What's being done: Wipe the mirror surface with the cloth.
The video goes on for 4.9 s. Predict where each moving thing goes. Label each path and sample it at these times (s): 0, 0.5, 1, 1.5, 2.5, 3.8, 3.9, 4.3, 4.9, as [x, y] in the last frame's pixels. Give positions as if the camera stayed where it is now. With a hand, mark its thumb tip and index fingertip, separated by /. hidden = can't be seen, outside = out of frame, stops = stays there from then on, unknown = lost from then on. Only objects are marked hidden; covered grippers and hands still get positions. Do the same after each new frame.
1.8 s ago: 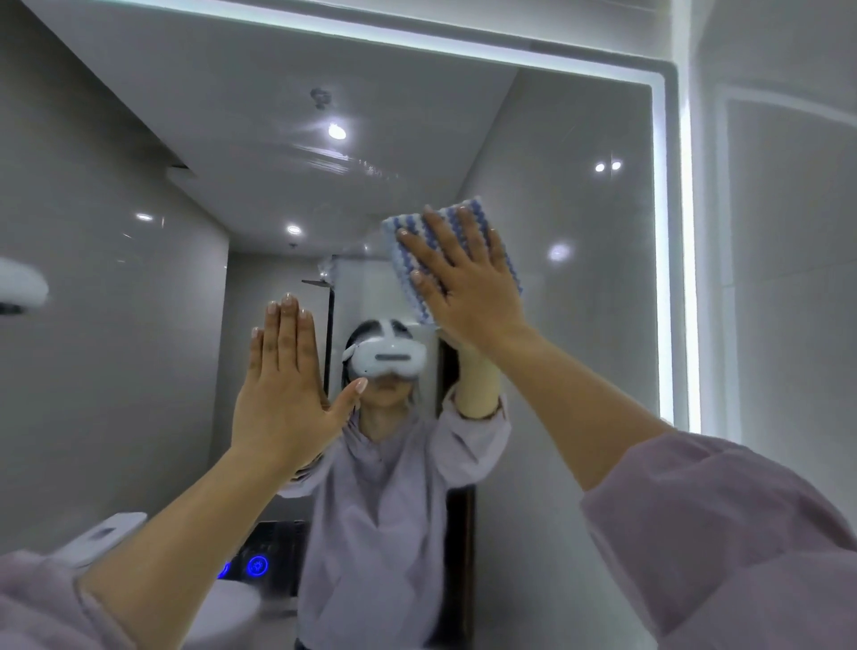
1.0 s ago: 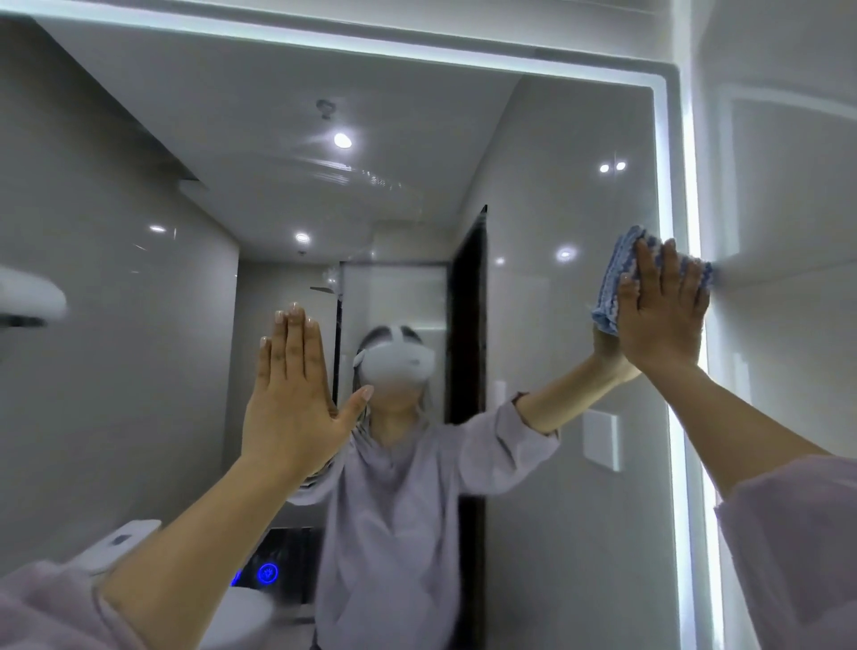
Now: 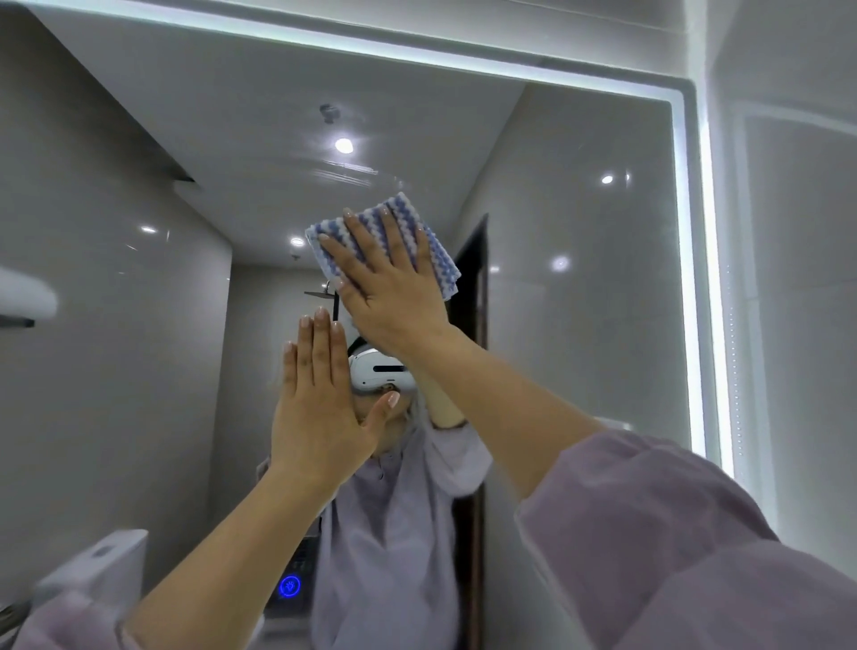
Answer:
blue and white striped cloth: [383, 255] [405, 251] [564, 240] [663, 264] [486, 214] [646, 231] [675, 243] [664, 247] [364, 232]
right hand: [342, 277]/[333, 229] [369, 266]/[362, 216] [528, 235]/[534, 193] [636, 255]/[656, 221] [442, 205]/[457, 162] [616, 216]/[635, 182] [649, 233]/[667, 199] [638, 227]/[664, 199] [320, 247]/[309, 194]

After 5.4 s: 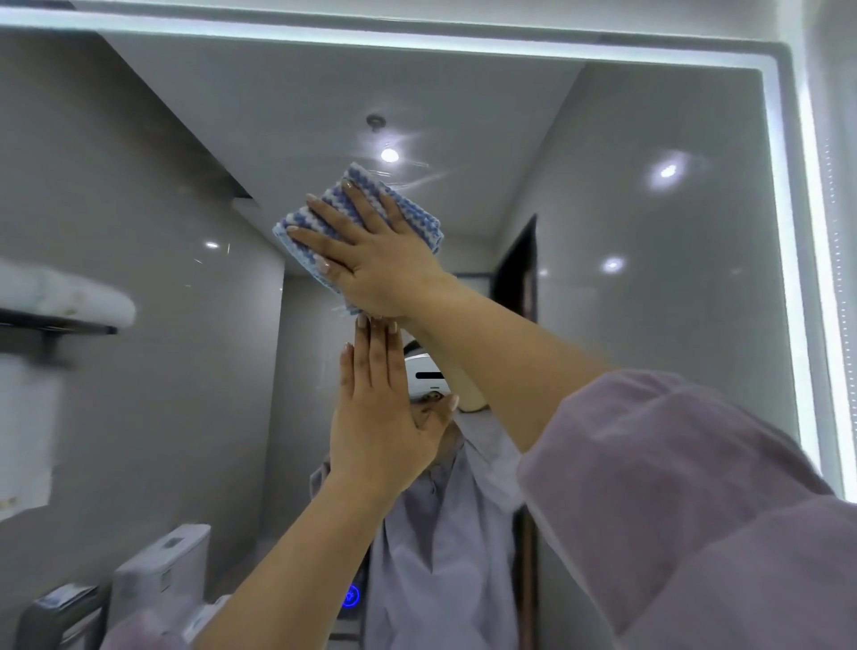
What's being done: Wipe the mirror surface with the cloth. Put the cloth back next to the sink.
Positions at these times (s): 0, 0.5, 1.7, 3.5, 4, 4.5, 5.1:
blue and white striped cloth: [358, 237] [446, 186] [544, 404] outside outside outside hidden
left hand: [453, 388]/[379, 316] [451, 390]/[380, 319] [460, 397]/[388, 319] outside outside outside outside
right hand: [321, 257]/[296, 217] [405, 197]/[394, 152] [487, 424]/[500, 366] unknown

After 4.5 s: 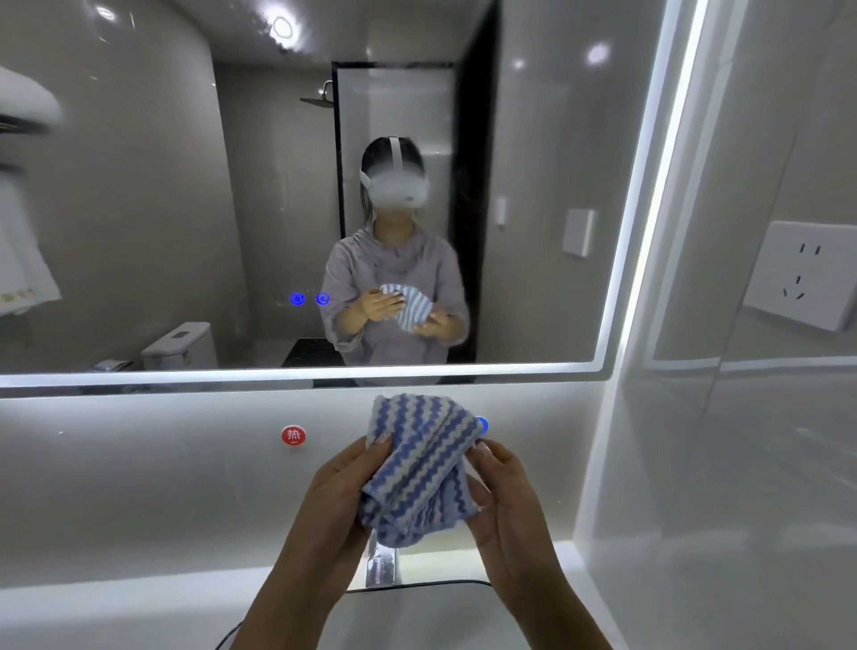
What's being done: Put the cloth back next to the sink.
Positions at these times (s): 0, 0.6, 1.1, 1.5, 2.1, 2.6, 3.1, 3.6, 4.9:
blue and white striped cloth: [420, 468] [416, 462] [424, 465] [409, 472] [382, 483] [428, 505] [550, 526] [570, 524] [571, 609]
left hand: [388, 441]/[413, 442] [387, 432]/[412, 440] [380, 441]/[407, 435] [381, 446]/[406, 439] [330, 461]/[352, 456] [378, 488]/[392, 473] [501, 506]/[508, 494] [530, 510]/[530, 498] [539, 594]/[548, 592]
right hand: [479, 451]/[461, 441] [454, 466]/[436, 458] [500, 460]/[476, 452] [459, 444]/[411, 448] [421, 455]/[410, 456] [466, 471]/[458, 473] [583, 496]/[567, 500] [593, 492]/[588, 497] [582, 591]/[578, 593]

